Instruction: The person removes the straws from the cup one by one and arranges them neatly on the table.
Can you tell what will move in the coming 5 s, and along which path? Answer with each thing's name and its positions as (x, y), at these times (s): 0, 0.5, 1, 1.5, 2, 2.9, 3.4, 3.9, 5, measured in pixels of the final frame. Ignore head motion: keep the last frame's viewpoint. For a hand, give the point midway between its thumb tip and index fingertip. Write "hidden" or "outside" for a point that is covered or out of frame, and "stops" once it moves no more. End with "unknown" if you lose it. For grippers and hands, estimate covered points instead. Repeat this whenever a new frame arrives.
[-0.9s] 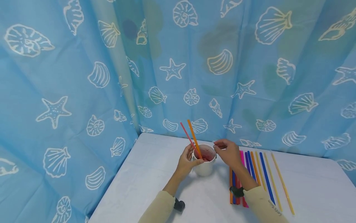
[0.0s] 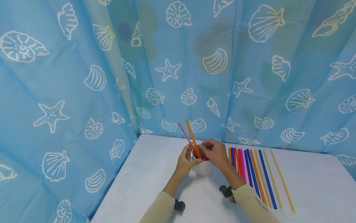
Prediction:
thick orange straw: (194, 141) (194, 141) (193, 141) (193, 141) (194, 141) (196, 138) (205, 132) (220, 121) (270, 139)
right hand: (203, 144) (200, 144) (197, 143) (196, 143) (196, 143) (199, 140) (206, 130) (221, 120) (270, 134)

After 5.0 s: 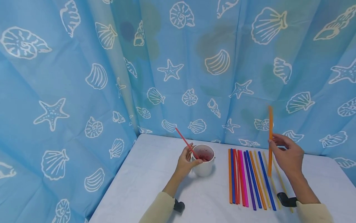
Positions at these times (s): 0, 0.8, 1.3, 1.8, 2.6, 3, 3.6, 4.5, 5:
thick orange straw: (270, 141) (293, 166) (292, 181) (290, 185) (283, 184) (280, 182) stops
pale yellow straw: (281, 182) (281, 182) (281, 182) (281, 182) (277, 182) (275, 182) stops
right hand: (270, 136) (292, 158) (289, 170) (286, 177) (280, 175) (277, 173) (276, 173) (265, 157) (234, 147)

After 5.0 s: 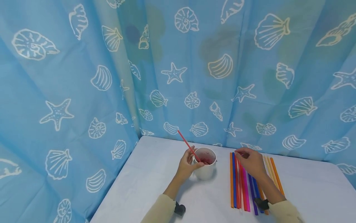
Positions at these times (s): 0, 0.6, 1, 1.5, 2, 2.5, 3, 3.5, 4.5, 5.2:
thin red straw: (190, 147) (190, 147) (190, 147) (190, 147) (190, 148) (190, 148) (191, 147) (196, 141) (237, 126) (270, 141)
right hand: (236, 151) (213, 148) (202, 150) (200, 149) (196, 151) (196, 151) (197, 150) (200, 145) (236, 128) (270, 140)

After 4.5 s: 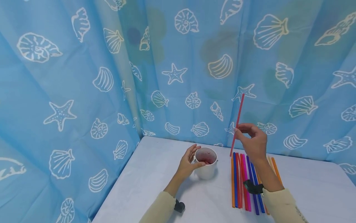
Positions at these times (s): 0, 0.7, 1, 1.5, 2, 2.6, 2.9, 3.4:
thin red straw: (237, 125) (271, 140) (281, 152) (290, 175) (290, 185) (289, 189) (289, 189) hidden
right hand: (237, 127) (270, 140) (279, 149) (287, 169) (287, 179) (286, 184) (285, 184) unknown

